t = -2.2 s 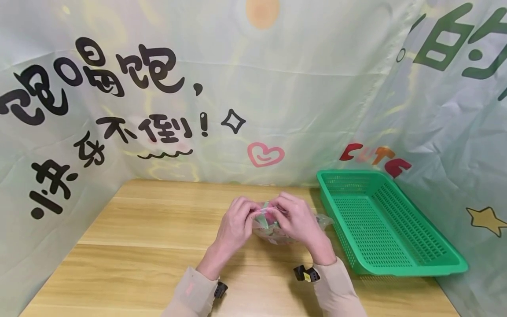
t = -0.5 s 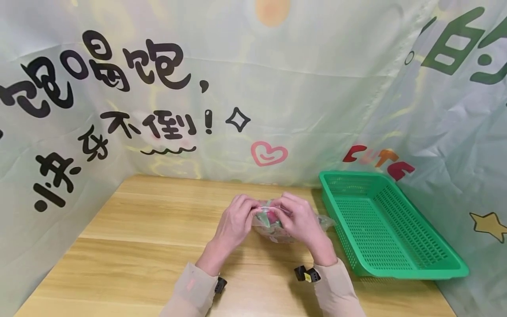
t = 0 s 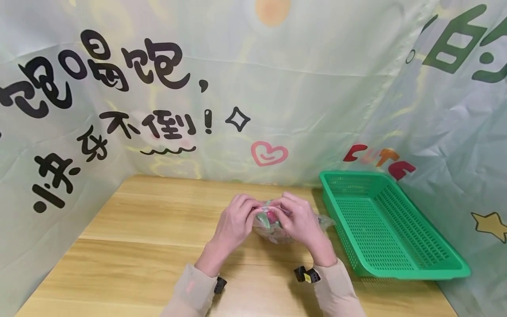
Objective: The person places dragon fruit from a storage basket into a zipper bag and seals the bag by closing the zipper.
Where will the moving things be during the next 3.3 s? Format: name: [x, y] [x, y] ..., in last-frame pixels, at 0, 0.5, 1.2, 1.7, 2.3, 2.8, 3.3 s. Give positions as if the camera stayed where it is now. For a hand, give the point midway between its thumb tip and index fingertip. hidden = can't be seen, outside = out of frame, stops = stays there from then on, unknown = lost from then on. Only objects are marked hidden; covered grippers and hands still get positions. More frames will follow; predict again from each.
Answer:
left hand: [266, 210] [265, 210] [263, 213] [269, 210] [266, 212] [252, 210] [243, 208]
right hand: [274, 210] [275, 211] [274, 210] [273, 210] [276, 209] [288, 204] [287, 204]

